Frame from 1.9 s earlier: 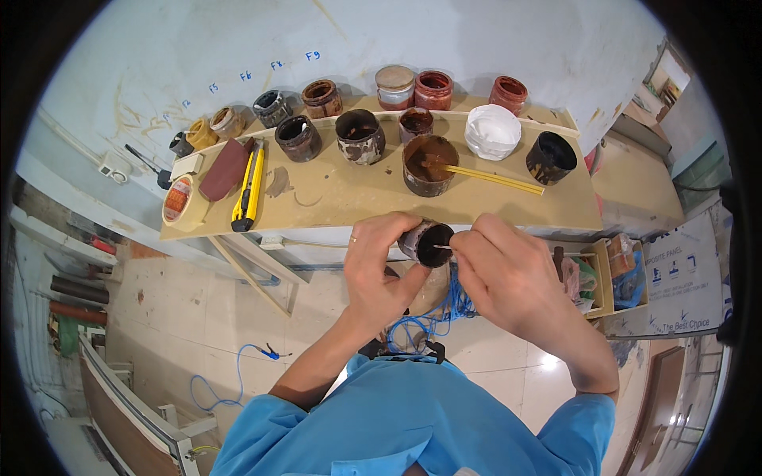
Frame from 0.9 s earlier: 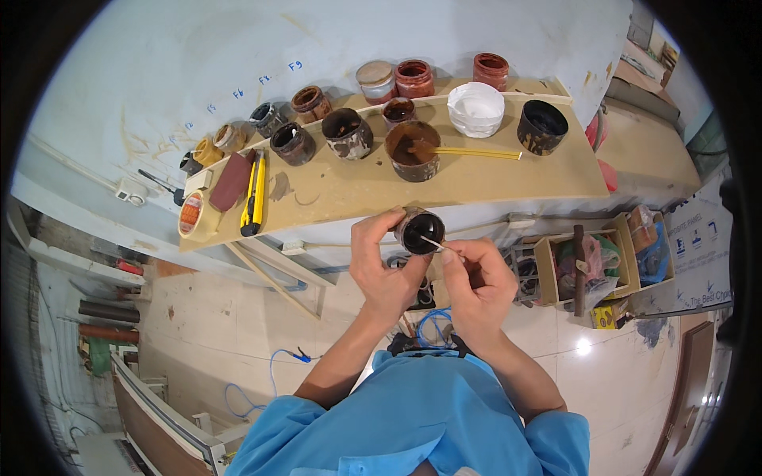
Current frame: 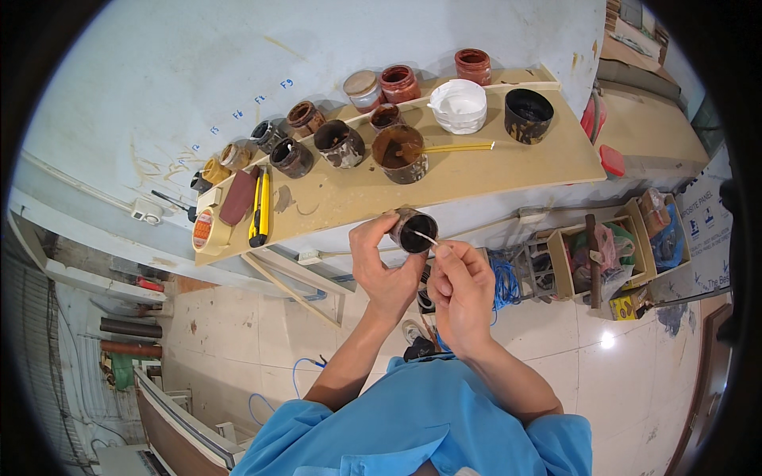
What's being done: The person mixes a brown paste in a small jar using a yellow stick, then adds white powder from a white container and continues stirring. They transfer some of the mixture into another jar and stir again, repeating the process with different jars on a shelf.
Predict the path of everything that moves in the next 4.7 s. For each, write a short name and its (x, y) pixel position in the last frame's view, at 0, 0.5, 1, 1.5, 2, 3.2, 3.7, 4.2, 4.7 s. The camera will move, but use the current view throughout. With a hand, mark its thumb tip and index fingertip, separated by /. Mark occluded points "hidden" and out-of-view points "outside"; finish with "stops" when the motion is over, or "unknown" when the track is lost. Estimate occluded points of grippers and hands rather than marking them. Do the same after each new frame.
small dark pigment cup: (414, 231) (414, 231) (416, 235) (490, 216) (538, 48) (491, 61) stops
thin white cotton swab: (426, 238) (425, 234) (446, 242) (516, 211) (558, 43) (501, 54) stops
dark brown pigment jar: (292, 158) (292, 158) (292, 158) (292, 158) (292, 158) (292, 157) (328, 199) (357, 203) (360, 187)
pigment-stained cotton swab: (290, 148) (290, 148) (290, 148) (290, 148) (290, 148) (312, 150) (361, 206) (387, 203) (411, 176)
left hand: (422, 239)/(392, 216) (425, 241)/(392, 217) (429, 242)/(399, 216) (500, 245)/(478, 198) (502, 260)/(482, 210) (315, 173)/(286, 150) (353, 224)/(319, 179) (373, 228)/(347, 178) (382, 212)/(348, 166)
right hand: (445, 246)/(438, 250) (447, 248)/(442, 247) (462, 256)/(465, 248) (499, 250)/(523, 193) (540, 60)/(546, 50) (565, 64)/(559, 36) (383, 246)/(374, 195) (406, 213)/(388, 199) (426, 181)/(419, 169)

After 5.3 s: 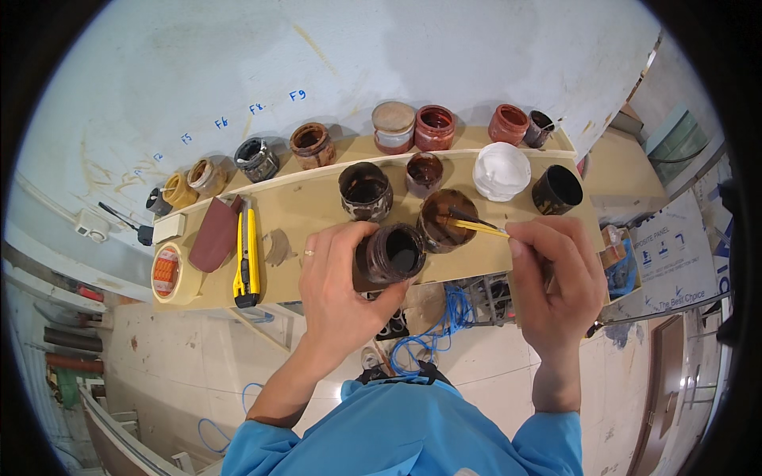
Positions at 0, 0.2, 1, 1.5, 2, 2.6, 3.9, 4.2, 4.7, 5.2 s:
dark brown pigment jar: (392, 253) (392, 253) (410, 251) (395, 244) (386, 247) (393, 246) (292, 195) (292, 195) hidden hidden
pigment-stained cotton swab: (489, 225) (487, 226) (488, 227) (489, 227) (484, 222) (420, 254) (305, 196) hidden hidden hidden
mixing cup of brown paste: (448, 220) (448, 220) (448, 220) (448, 220) (448, 220) (448, 220) (445, 361) (433, 414) (406, 441) (394, 441)
yellow stirring stick: (483, 228) (483, 228) (483, 228) (483, 228) (483, 228) (483, 228) (498, 370) (487, 436) (452, 466) (438, 468)
left hand: (398, 278)/(372, 227) (398, 275)/(374, 226) (394, 275)/(394, 225) (404, 267)/(376, 220) (393, 269)/(367, 223) (408, 271)/(374, 219) (450, 378)/(434, 333) (433, 422)/(430, 393) (410, 448)/(401, 423) (402, 446)/(388, 423)
right hand: (517, 241)/(514, 230) (516, 242)/(513, 231) (457, 270)/(447, 262) (508, 242)/(507, 230) (511, 239)/(507, 229) (447, 257)/(434, 232) (463, 387)/(475, 342) (458, 433)/(463, 429) (433, 464)/(430, 457) (420, 467)/(415, 460)

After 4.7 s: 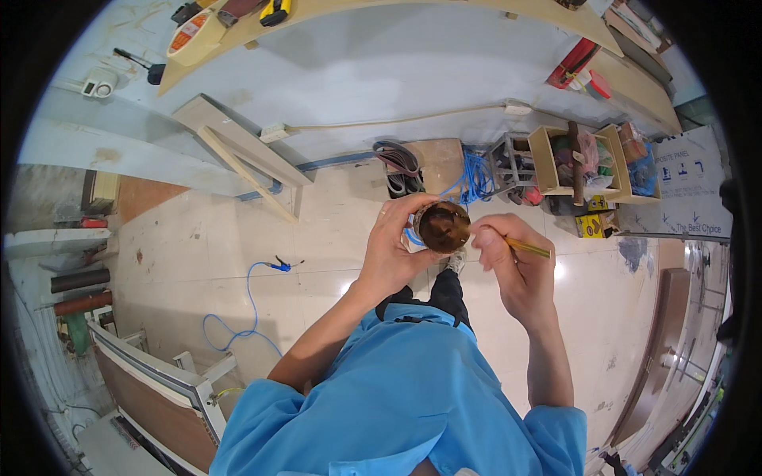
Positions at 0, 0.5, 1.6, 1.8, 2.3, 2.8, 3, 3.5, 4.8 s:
mixing cup of brown paste: (442, 226) (424, 230) (412, 233) (411, 233) (405, 230) stops
yellow stirring stick: (511, 242) (494, 241) (466, 247) (467, 248) (458, 256) (457, 256) (456, 257) (463, 248) (458, 251)
left hand: (444, 251)/(435, 199) (433, 249)/(418, 200) (421, 249)/(411, 205) (422, 250)/(410, 205) (420, 251)/(404, 204) (418, 249)/(400, 203) (419, 250)/(402, 204) (415, 245)/(402, 201) (419, 244)/(396, 199)
right hand: (487, 232)/(479, 230) (470, 233)/(460, 234) (452, 233)/(445, 235) (454, 234)/(445, 237) (447, 242)/(436, 241) (440, 245)/(430, 238) (440, 246)/(432, 239) (448, 237)/(438, 234) (442, 238)/(433, 239)

